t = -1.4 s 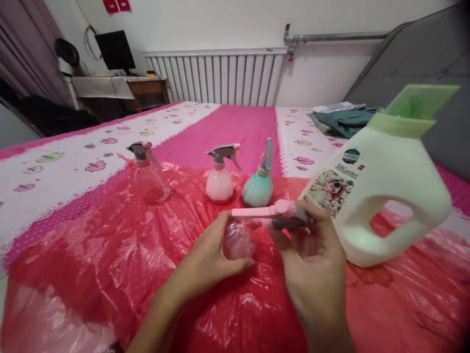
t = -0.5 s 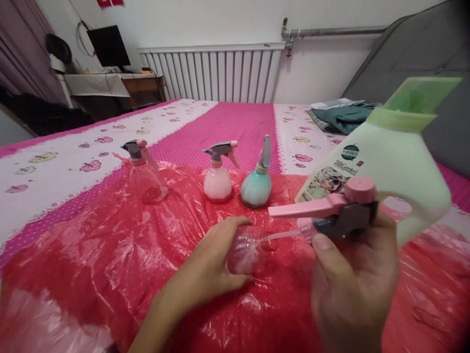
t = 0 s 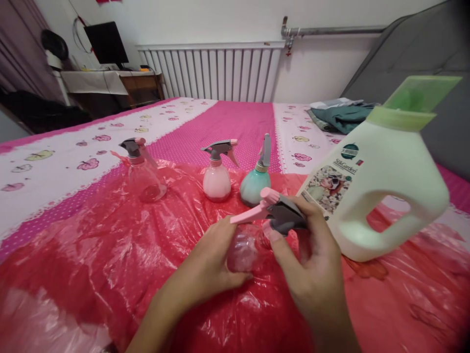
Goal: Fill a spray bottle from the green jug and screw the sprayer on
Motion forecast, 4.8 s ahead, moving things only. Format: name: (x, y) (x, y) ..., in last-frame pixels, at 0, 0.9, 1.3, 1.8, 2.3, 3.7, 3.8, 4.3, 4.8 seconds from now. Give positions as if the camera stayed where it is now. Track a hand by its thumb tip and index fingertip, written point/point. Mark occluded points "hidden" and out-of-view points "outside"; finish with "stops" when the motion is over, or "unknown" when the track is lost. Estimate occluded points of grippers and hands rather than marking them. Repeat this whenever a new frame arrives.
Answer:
pink and grey trigger sprayer head: (281, 211) (288, 211) (284, 217) (297, 211) (293, 210) (299, 211) (285, 215) (308, 208) (329, 208)
right hand: (270, 227)/(278, 198) (268, 229)/(278, 205) (263, 225)/(279, 216) (271, 221)/(286, 218) (273, 221)/(282, 219) (281, 222)/(286, 221) (271, 225)/(276, 225) (293, 214)/(292, 212) (305, 213)/(310, 194)

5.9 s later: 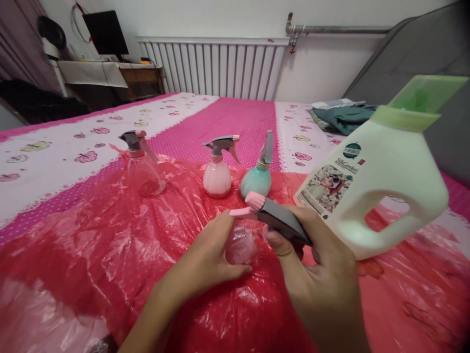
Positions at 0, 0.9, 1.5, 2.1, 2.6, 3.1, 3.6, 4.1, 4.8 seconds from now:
pink and grey trigger sprayer head: (275, 217) (284, 209) (277, 211) (279, 211) (286, 206) (283, 210) (274, 211) (273, 212) (279, 212)
right hand: (268, 224)/(267, 220) (267, 215)/(268, 214) (264, 217)/(263, 209) (267, 218)/(266, 207) (273, 212)/(274, 210) (270, 217)/(270, 212) (263, 217)/(262, 207) (260, 218)/(261, 209) (266, 218)/(264, 214)

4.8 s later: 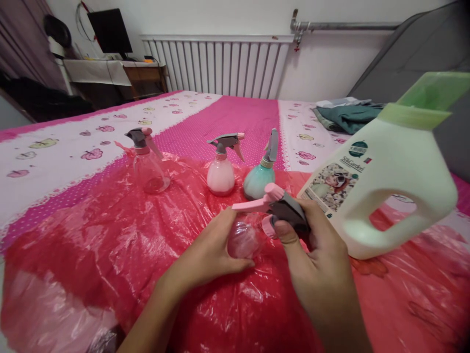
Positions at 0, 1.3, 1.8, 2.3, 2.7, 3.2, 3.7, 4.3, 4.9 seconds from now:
pink and grey trigger sprayer head: (284, 209) (274, 212) (269, 224) (268, 231) (315, 213) (283, 211) (287, 212) (297, 208) (290, 212)
right hand: (272, 214)/(269, 210) (271, 219)/(265, 214) (286, 224)/(267, 221) (285, 228)/(267, 225) (294, 217)/(290, 214) (275, 217)/(270, 209) (280, 218)/(276, 210) (282, 217)/(282, 211) (279, 218)/(276, 211)

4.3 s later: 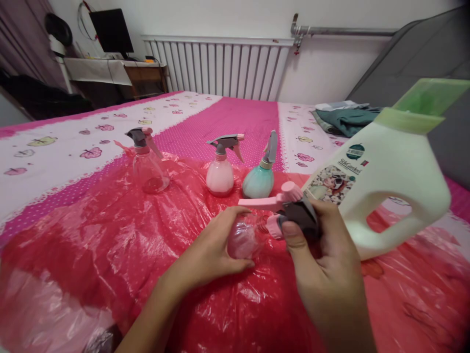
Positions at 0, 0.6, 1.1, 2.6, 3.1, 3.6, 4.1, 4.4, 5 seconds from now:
pink and grey trigger sprayer head: (295, 209) (288, 212) (287, 213) (281, 213) (282, 213) (283, 210) stops
right hand: (280, 217)/(280, 212) (277, 218)/(274, 212) (280, 220)/(277, 210) (272, 222)/(270, 212) (274, 220)/(270, 209) (271, 220)/(268, 215) (276, 219)/(274, 212) stops

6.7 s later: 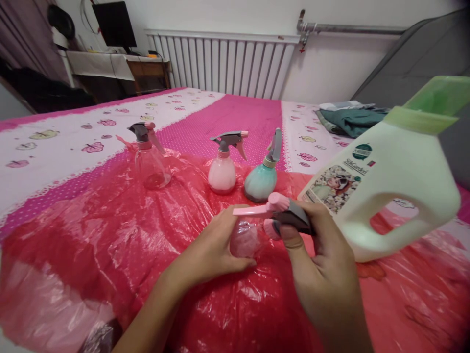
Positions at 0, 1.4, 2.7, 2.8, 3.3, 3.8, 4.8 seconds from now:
pink and grey trigger sprayer head: (286, 214) (282, 217) (296, 212) (301, 210) (308, 209) (306, 209) (287, 213)
right hand: (280, 218)/(277, 214) (284, 227)/(276, 213) (288, 217)/(282, 204) (290, 216)/(285, 204) (295, 216)/(291, 206) (295, 216)/(293, 205) (285, 219)/(276, 206)

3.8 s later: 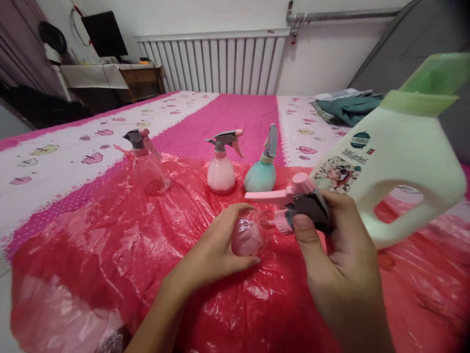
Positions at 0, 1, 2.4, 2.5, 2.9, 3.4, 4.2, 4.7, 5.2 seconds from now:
pink and grey trigger sprayer head: (305, 203) (286, 208) (306, 207) (351, 203) (328, 210) (335, 210) (293, 215) (288, 219) (292, 217)
right hand: (295, 212)/(292, 200) (284, 215)/(274, 202) (298, 215)/(290, 193) (322, 212)/(322, 187) (309, 217)/(306, 198) (311, 217)/(309, 197) (291, 223)/(284, 211) (288, 228)/(283, 215) (286, 225)/(284, 216)

